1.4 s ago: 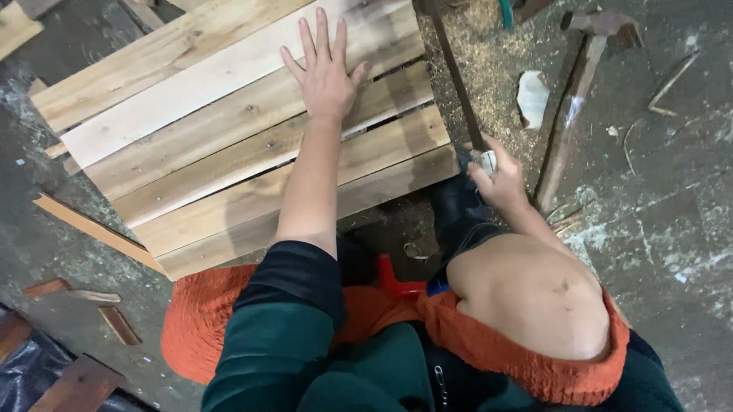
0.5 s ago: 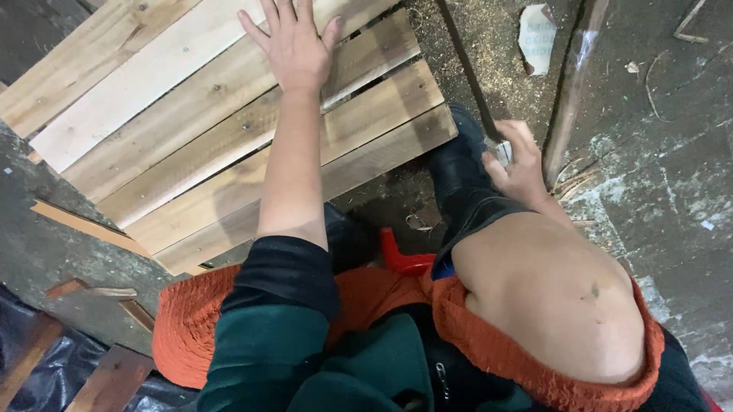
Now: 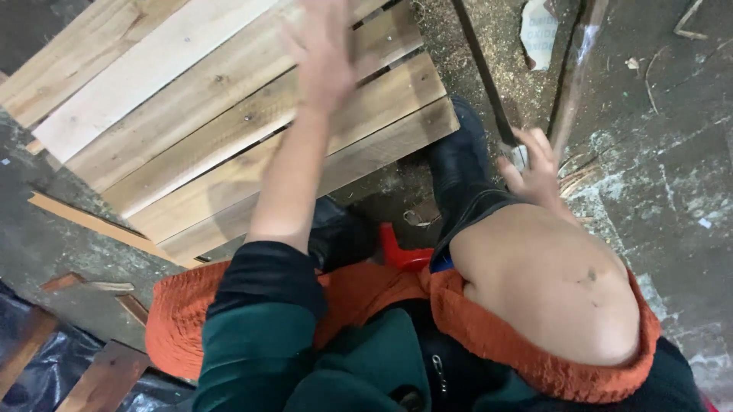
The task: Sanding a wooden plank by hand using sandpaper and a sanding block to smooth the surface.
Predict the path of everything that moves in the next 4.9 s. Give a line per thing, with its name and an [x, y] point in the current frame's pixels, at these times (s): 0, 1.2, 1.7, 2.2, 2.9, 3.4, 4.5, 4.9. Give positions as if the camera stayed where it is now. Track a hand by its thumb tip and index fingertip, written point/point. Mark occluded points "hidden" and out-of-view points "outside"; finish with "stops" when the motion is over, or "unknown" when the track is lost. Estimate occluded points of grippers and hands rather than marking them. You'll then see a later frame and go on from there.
hand saw with white and black handle: [494, 97] outside [501, 167] [438, 160] [445, 148] [436, 138] [455, 147] [471, 128]
slatted wooden plank panel: [223, 89] [226, 192] [193, 184] [179, 182] [193, 197] stops
left hand: [391, 53]/outside [393, 88]/[397, 41] [361, 110]/[348, 74] [374, 81]/[337, 47] [345, 88]/[338, 43] [345, 93]/[340, 44] [360, 76]/[348, 28] [392, 81]/[376, 86]
right hand: [502, 159]/[510, 129] outside [537, 248]/[545, 208] [464, 223]/[464, 191] [467, 214]/[470, 186] [459, 201]/[459, 184] [476, 214]/[480, 192] [482, 202]/[486, 194]

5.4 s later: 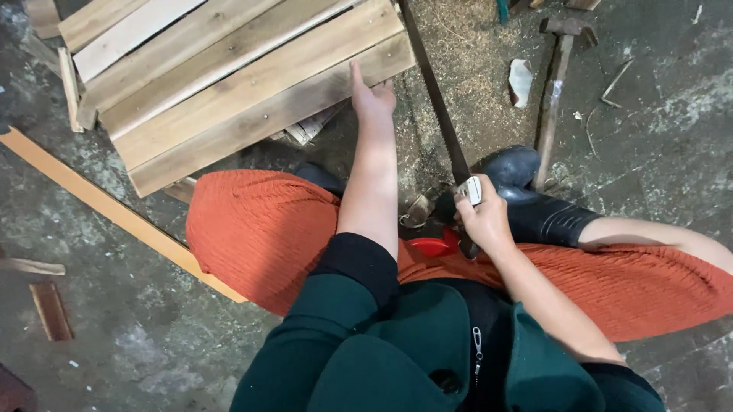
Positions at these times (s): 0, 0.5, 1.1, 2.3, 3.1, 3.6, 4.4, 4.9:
hand saw with white and black handle: [447, 129] [429, 94] [430, 105] [439, 125] [447, 127] [439, 117] [439, 123] [442, 146]
slatted wooden plank panel: [231, 48] [224, 56] [246, 56] [245, 40] [238, 42] [249, 44] [251, 38] [244, 40]
left hand: [353, 63]/[361, 61] [354, 74]/[365, 72] [353, 78]/[370, 73] [359, 62]/[368, 64] [365, 72]/[371, 73] [365, 71]/[368, 85] [364, 76]/[369, 78] [364, 75]/[369, 77]
right hand: [461, 199]/[465, 187] [442, 153]/[447, 137] [442, 167]/[453, 142] [452, 193]/[454, 175] [462, 193]/[462, 178] [441, 189]/[451, 164] [450, 190]/[454, 174] [454, 211]/[456, 200]

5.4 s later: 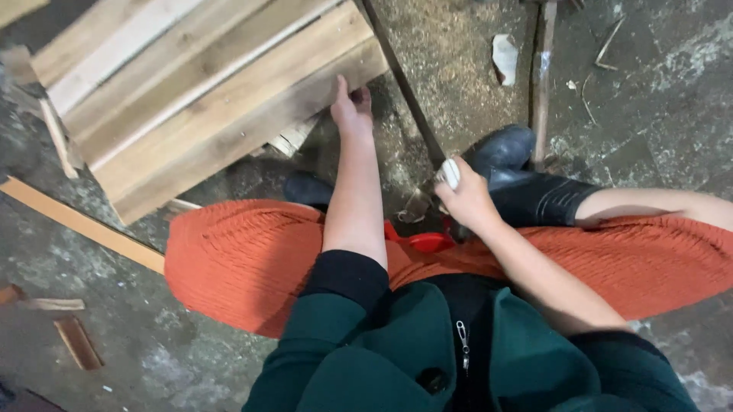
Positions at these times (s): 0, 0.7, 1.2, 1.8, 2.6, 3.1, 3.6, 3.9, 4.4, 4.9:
hand saw with white and black handle: [420, 121] [428, 131] [426, 131] [412, 117] [410, 109] [423, 127] [415, 119] [401, 119] [405, 130] [406, 97]
right hand: [437, 189]/[446, 162] [449, 198]/[446, 185] [452, 194]/[451, 182] [435, 182]/[431, 167] [435, 173]/[430, 163] [446, 192]/[440, 181] [435, 180]/[429, 170] [415, 178]/[428, 149] [421, 188]/[429, 162] [425, 156]/[424, 148]

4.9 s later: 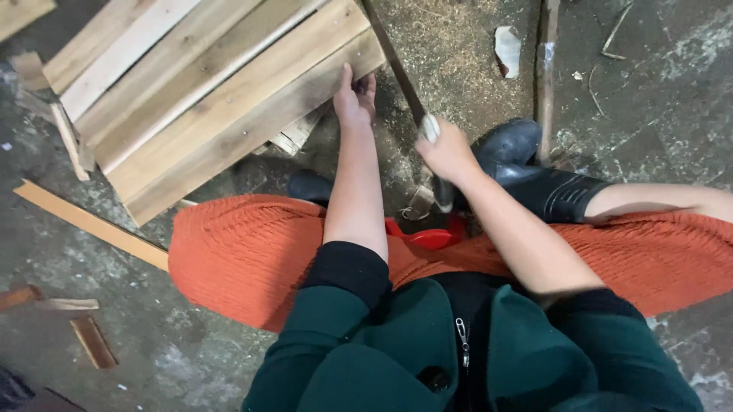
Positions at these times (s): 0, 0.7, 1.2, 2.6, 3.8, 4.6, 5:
hand saw with white and black handle: [405, 86] [398, 75] [395, 71] [418, 124] [420, 114] [387, 63] [405, 93]
slatted wooden plank panel: [208, 66] [201, 63] [199, 63] [198, 56] [193, 50] [199, 67] [194, 66]
right hand: [426, 146]/[425, 137] [405, 140]/[410, 130] [412, 130]/[409, 123] [437, 189]/[434, 181] [440, 177]/[437, 171] [398, 123]/[406, 113] [427, 154]/[424, 150]

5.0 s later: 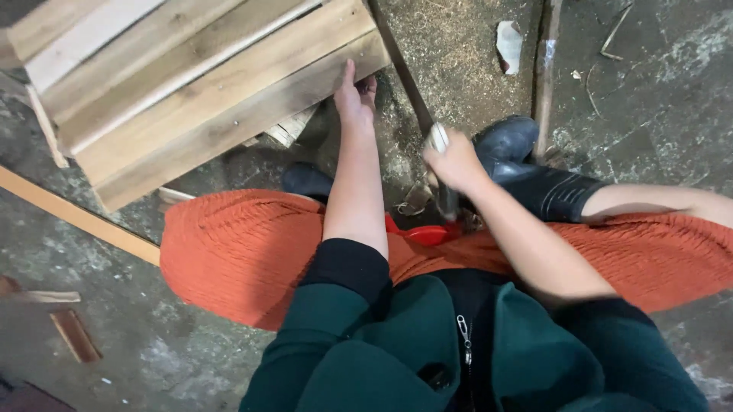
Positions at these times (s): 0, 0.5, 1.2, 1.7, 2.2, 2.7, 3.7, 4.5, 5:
hand saw with white and black handle: [412, 92] [424, 115] [407, 72] [416, 108] [428, 135] [417, 122] [422, 101] [429, 128] [430, 129]
right hand: [431, 155]/[429, 151] [444, 178]/[441, 173] [422, 131]/[421, 123] [430, 172]/[428, 163] [442, 196]/[438, 188] [433, 185]/[430, 177] [438, 161]/[441, 145] [446, 193]/[443, 185] [447, 194]/[445, 185]

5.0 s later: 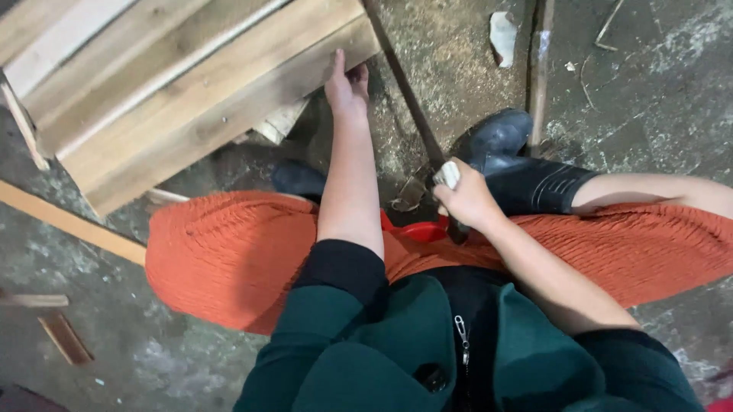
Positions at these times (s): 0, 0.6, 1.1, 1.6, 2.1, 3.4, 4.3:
hand saw with white and black handle: [423, 126] [434, 140] [417, 101] [401, 86] [412, 116] [400, 80] [399, 78]
slatted wooden plank panel: [178, 46] [183, 53] [181, 39] [179, 53] [187, 69] [202, 40] [202, 40]
left hand: [337, 54]/[342, 53] [337, 58]/[344, 59] [341, 64]/[346, 64] [339, 71]/[344, 76] [339, 56]/[345, 57] outside [343, 71]/[338, 32]
right hand: [443, 192]/[440, 182] [457, 205]/[453, 196] [439, 170]/[433, 161] [421, 147]/[417, 140] [431, 179]/[429, 168] [416, 135]/[417, 122] [414, 145]/[415, 122]

